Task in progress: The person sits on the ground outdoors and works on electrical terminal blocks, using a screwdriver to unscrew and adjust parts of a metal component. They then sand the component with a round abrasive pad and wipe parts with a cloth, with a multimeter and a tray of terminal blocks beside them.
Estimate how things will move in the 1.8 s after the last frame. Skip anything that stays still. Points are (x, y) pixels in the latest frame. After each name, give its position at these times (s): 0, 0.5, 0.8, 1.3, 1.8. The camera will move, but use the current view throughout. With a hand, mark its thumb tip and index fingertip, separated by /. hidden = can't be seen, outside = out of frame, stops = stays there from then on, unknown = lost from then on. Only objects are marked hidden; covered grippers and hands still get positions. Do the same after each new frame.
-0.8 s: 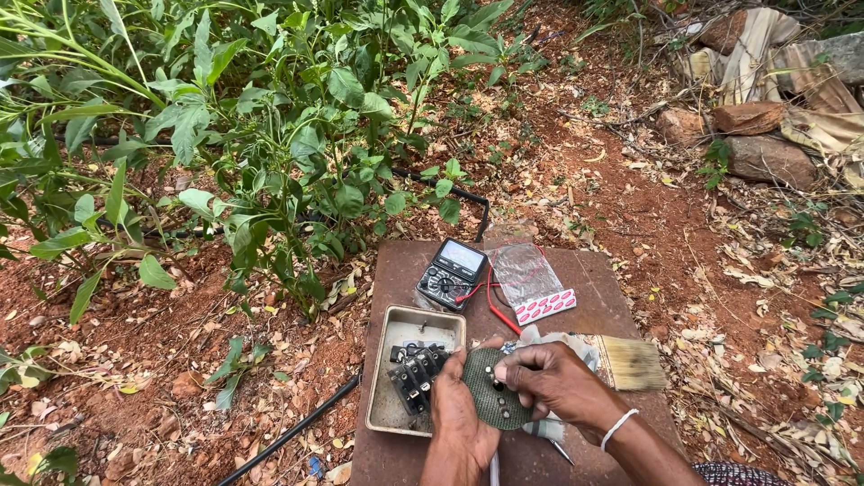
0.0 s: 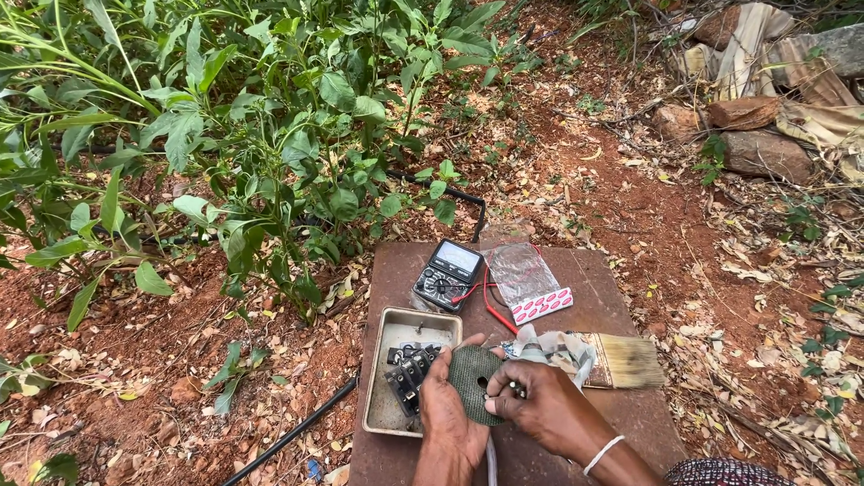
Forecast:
round dark green abrasive pad: (478, 383) (462, 370) (466, 355) (459, 376) (463, 378)
small metal contact piece: (516, 387) (534, 364) (549, 343) (525, 391) (504, 431)
left hand: (441, 354)/(481, 338) (423, 341)/(457, 322) (438, 316)/(467, 304) (434, 342)/(463, 341) (436, 343)/(466, 341)
right hand: (490, 410)/(498, 402) (544, 355)/(538, 355) (549, 318)/(545, 332) (498, 422)/(497, 418) (528, 404)/(518, 369)

